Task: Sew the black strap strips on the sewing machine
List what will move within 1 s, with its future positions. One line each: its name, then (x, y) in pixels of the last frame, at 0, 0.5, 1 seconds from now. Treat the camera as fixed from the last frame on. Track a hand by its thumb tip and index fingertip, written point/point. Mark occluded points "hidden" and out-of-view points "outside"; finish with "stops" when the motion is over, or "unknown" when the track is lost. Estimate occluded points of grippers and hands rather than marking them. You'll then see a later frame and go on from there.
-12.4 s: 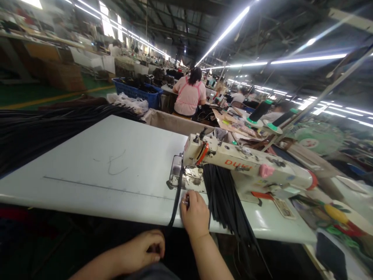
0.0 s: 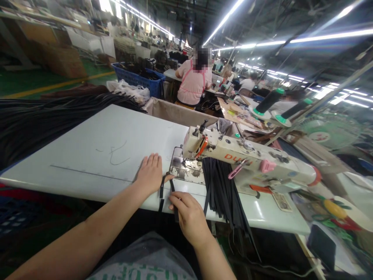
black strap strip: (167, 184) (169, 182) (169, 176)
right hand: (174, 203)/(166, 199) (172, 203)/(168, 200) (177, 197)/(172, 190)

